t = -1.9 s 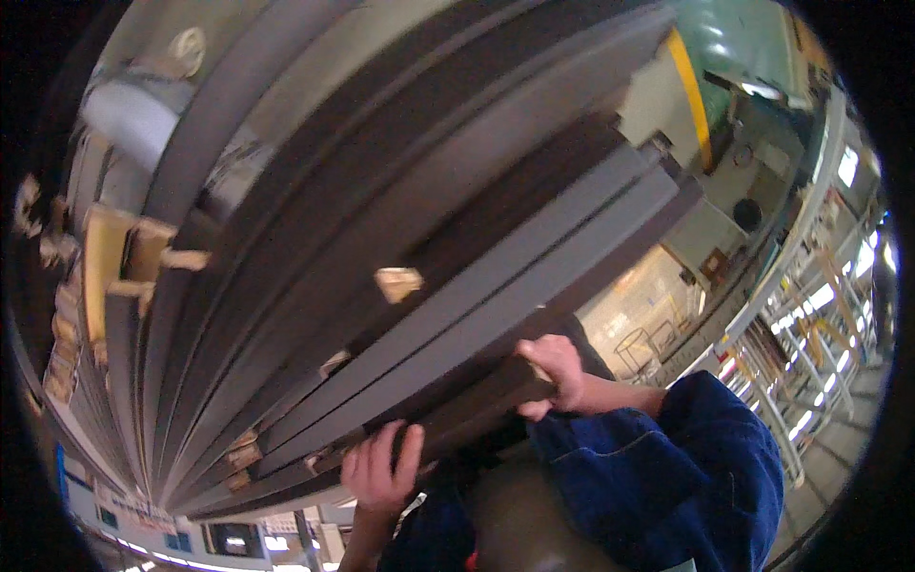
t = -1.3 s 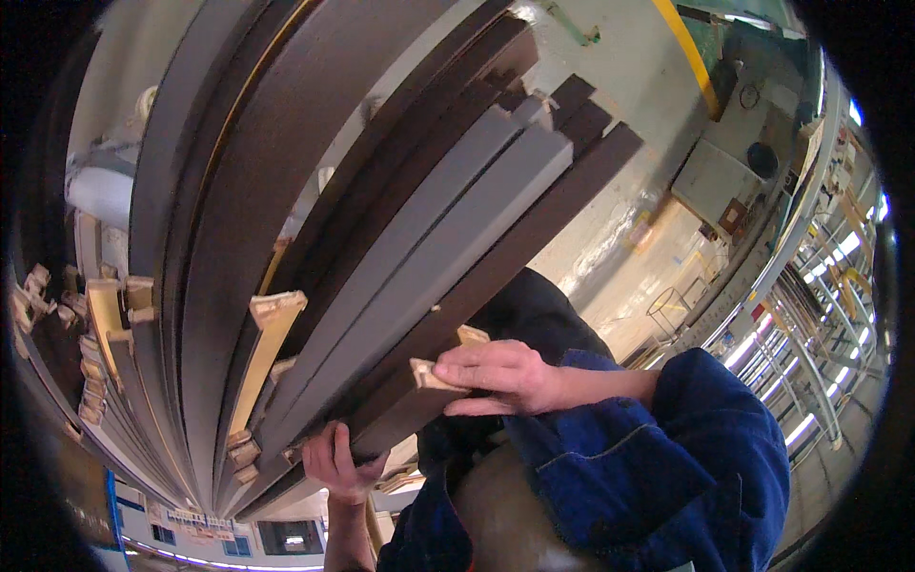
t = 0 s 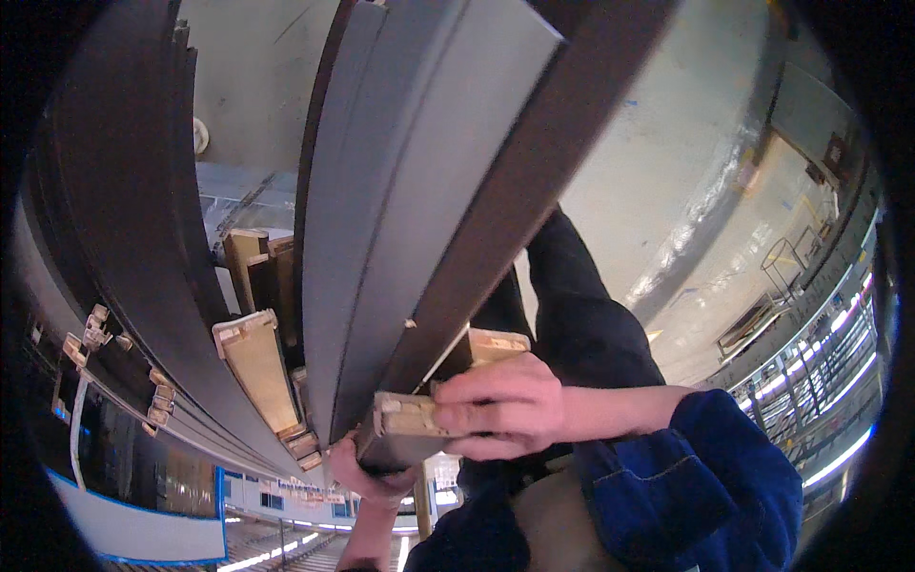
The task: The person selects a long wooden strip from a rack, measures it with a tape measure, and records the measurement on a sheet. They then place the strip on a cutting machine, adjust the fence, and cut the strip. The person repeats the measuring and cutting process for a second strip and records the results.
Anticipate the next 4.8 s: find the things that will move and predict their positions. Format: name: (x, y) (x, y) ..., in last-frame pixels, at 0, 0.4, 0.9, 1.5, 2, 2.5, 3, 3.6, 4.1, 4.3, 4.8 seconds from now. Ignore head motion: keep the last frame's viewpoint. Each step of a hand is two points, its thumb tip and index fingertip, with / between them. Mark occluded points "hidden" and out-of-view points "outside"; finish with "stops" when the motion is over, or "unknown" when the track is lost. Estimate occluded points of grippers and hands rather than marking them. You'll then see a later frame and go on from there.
long dark brown wooden strip: (375, 446) (375, 445) (380, 449) (381, 463) (375, 485) (366, 427) (351, 416) (369, 524) outside outside (739, 559)
left hand: (416, 452)/(348, 436) (412, 461)/(351, 448) (428, 447)/(361, 431) (410, 451)/(330, 443) (342, 489)/(315, 487) (413, 445)/(401, 440) (384, 467)/(383, 448) (350, 510)/(338, 498) (359, 566)/(345, 553) outside unknown
right hand: (447, 446)/(438, 416) (454, 456)/(441, 424) (464, 442)/(454, 408) (479, 395)/(461, 356) (433, 376)/(421, 288) (379, 336)/(404, 248) (354, 338)/(426, 251) outside unknown

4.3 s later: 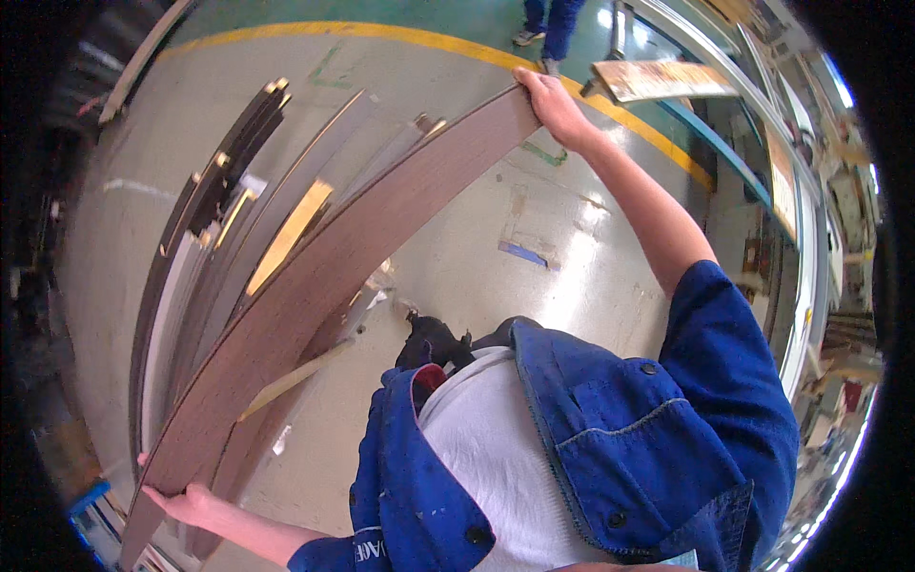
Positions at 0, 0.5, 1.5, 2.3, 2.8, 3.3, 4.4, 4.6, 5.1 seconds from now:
long dark brown wooden strip: (293, 303) (581, 327) (767, 199) (773, 213) (761, 185) (660, 153) (769, 184) stops
yellow tape measure: hidden (809, 315) (809, 315) (809, 315) (809, 315) (809, 315) (808, 303) (806, 303) (812, 257)
right hand: (516, 72)/(516, 98) (700, 237)/(685, 242) (810, 342)/(800, 354) (817, 292)/(816, 305) (817, 257)/(817, 269) (816, 278)/(819, 282) (803, 300)/(808, 303) (801, 302)/(808, 305) (808, 263)/(813, 254)

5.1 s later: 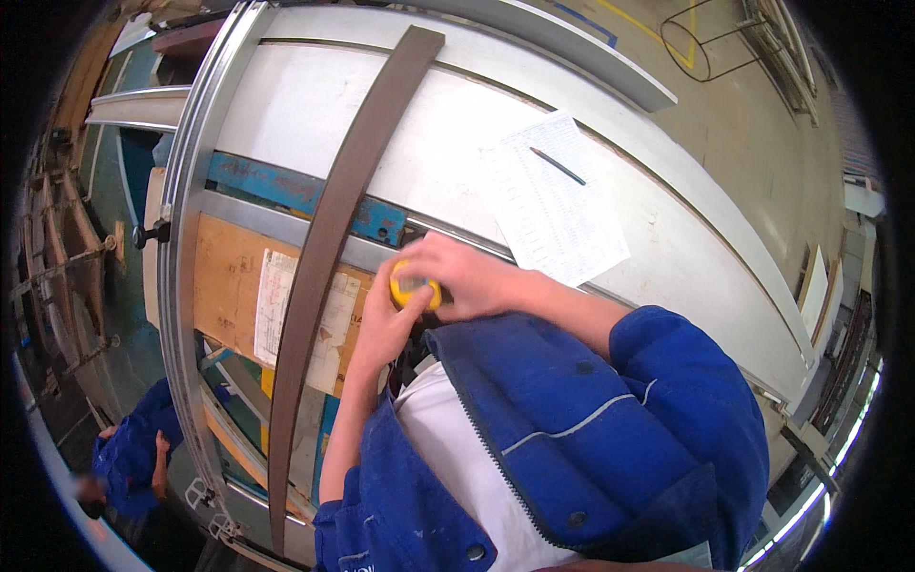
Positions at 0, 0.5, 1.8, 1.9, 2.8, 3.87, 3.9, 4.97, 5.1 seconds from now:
yellow tape measure: (415, 287) (378, 313) (393, 322) (393, 322) (394, 320) (378, 325) (379, 324) (407, 351) (389, 360)
white printed paper sheet: (553, 200) (553, 200) (553, 200) (553, 200) (553, 200) (530, 193) stops
left hand: (422, 292)/(410, 257) (377, 301)/(372, 285) (362, 313)/(381, 305) (362, 312)/(381, 304) (362, 313)/(382, 304) (342, 316)/(361, 305) (342, 314)/(361, 304) (399, 321)/(407, 319) (377, 334)/(385, 335)
right hand: (435, 303)/(406, 267) (413, 311)/(409, 297) (341, 271)/(306, 258) (341, 271)/(306, 258) (345, 268)/(310, 252) (536, 184)/(549, 152) (532, 182)/(545, 149) (450, 261)/(449, 275) (464, 245)/(458, 258)

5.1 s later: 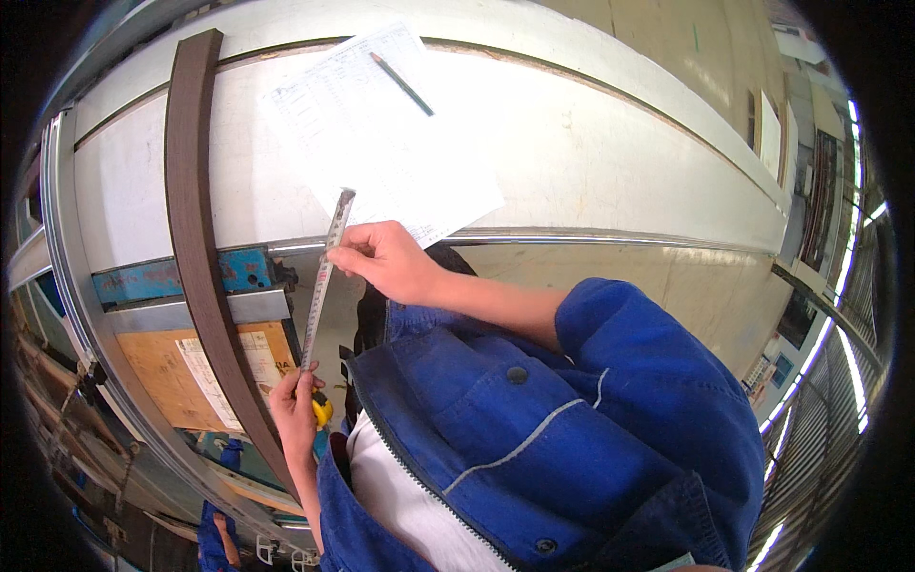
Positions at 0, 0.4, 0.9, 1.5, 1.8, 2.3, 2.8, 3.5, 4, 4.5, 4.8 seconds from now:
yellow tape measure: (319, 410) (260, 410) (259, 410) (285, 397) (295, 392) (279, 424) (256, 414) (246, 404) (250, 408) stops
dark pencil: (402, 83) (395, 74) (388, 76) (284, 306) (279, 319) (256, 223) (268, 293) (276, 310) stops
left hand: (306, 372)/(316, 366) (228, 399)/(233, 383) (226, 396)/(231, 380) (252, 366)/(265, 356) (262, 355)/(283, 353) (252, 395)/(266, 396) (230, 387)/(239, 382) (219, 372)/(230, 368) (225, 380)/(234, 376) stops
right hand: (332, 257)/(337, 270) (401, 95)/(411, 80) (409, 92)/(416, 86) (287, 333)/(288, 325) (267, 347)/(269, 342) (230, 248)/(241, 263) (252, 298)/(258, 315) (265, 323)/(265, 322) stops

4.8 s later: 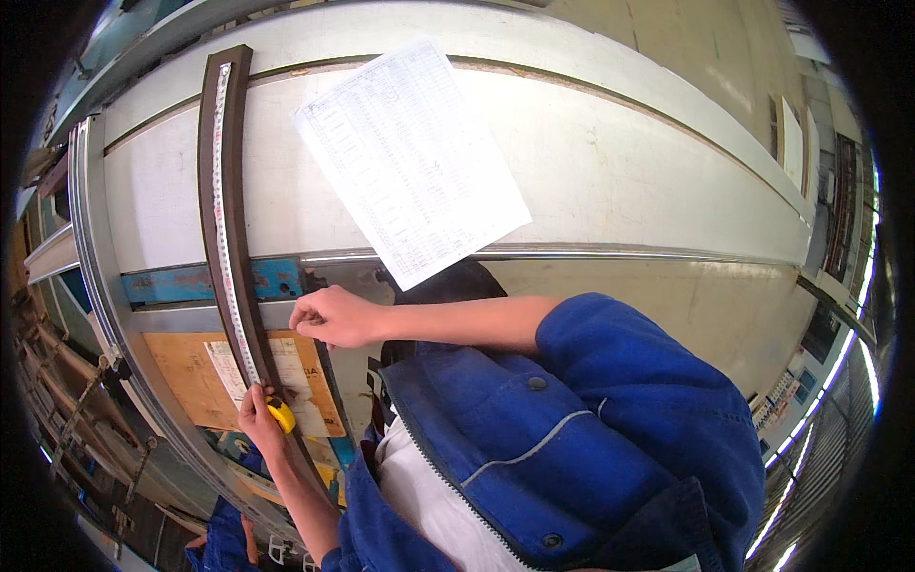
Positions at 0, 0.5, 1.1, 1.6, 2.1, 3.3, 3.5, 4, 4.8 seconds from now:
yellow tape measure: (280, 413) (272, 402) (278, 412) (314, 453) (359, 513) (369, 538) (373, 544) (376, 555) (371, 548)
dark pencil: (310, 317) (314, 318) (271, 368) hidden hidden hidden hidden hidden hidden
left hand: (255, 386)/(265, 384) (247, 371)/(257, 368) (254, 383)/(262, 381) (293, 437)/(291, 433) (343, 511)/(343, 509) (359, 540)/(360, 536) (365, 544)/(363, 540) stops
right hand: (300, 330)/(300, 329) (305, 330)/(303, 327) (287, 368)/(279, 356) (278, 381)/(268, 378) (270, 344)/(244, 349) (330, 507)/(327, 505) (331, 503)/(327, 502) (335, 498)/(332, 497) (365, 536)/(368, 534)

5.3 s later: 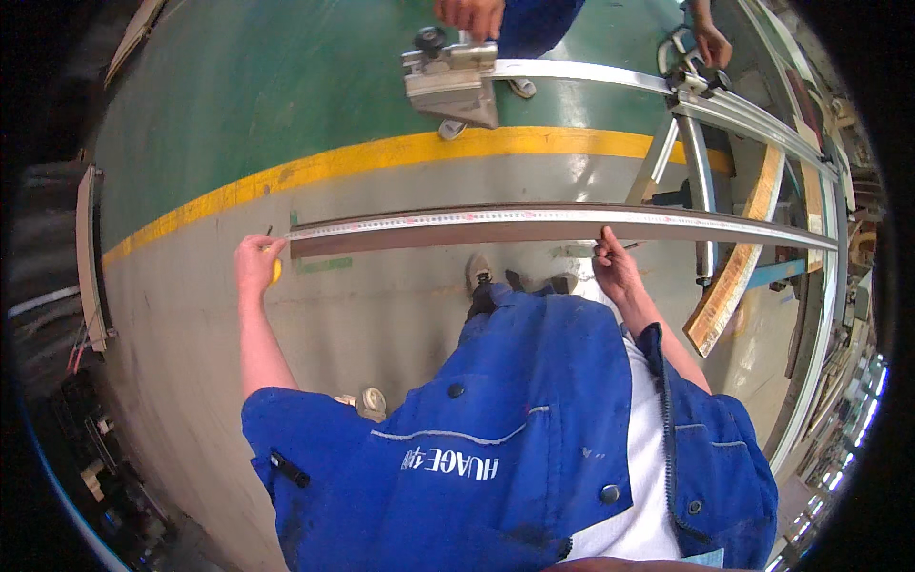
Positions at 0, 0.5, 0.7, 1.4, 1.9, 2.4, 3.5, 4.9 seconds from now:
yellow tape measure: (274, 269) (273, 272) (275, 273) (269, 271) (271, 271) (274, 272) (557, 221) (790, 315)
dark pencil: (622, 249) (615, 244) (616, 238) (655, 273) hidden hidden hidden (713, 409)
left hand: (287, 240)/(279, 241) (277, 245)/(271, 248) (276, 244)/(271, 247) (276, 245)/(269, 249) (277, 244)/(271, 245) (287, 243)/(286, 249) (593, 207)/(588, 211) (798, 312)/(794, 315)
right hand: (608, 228)/(606, 236) (615, 227)/(615, 234) (616, 225)/(615, 231) (628, 267)/(627, 261) (649, 366)/(650, 363) (667, 368)/(668, 366) (621, 396)/(618, 393) (715, 402)/(709, 403)

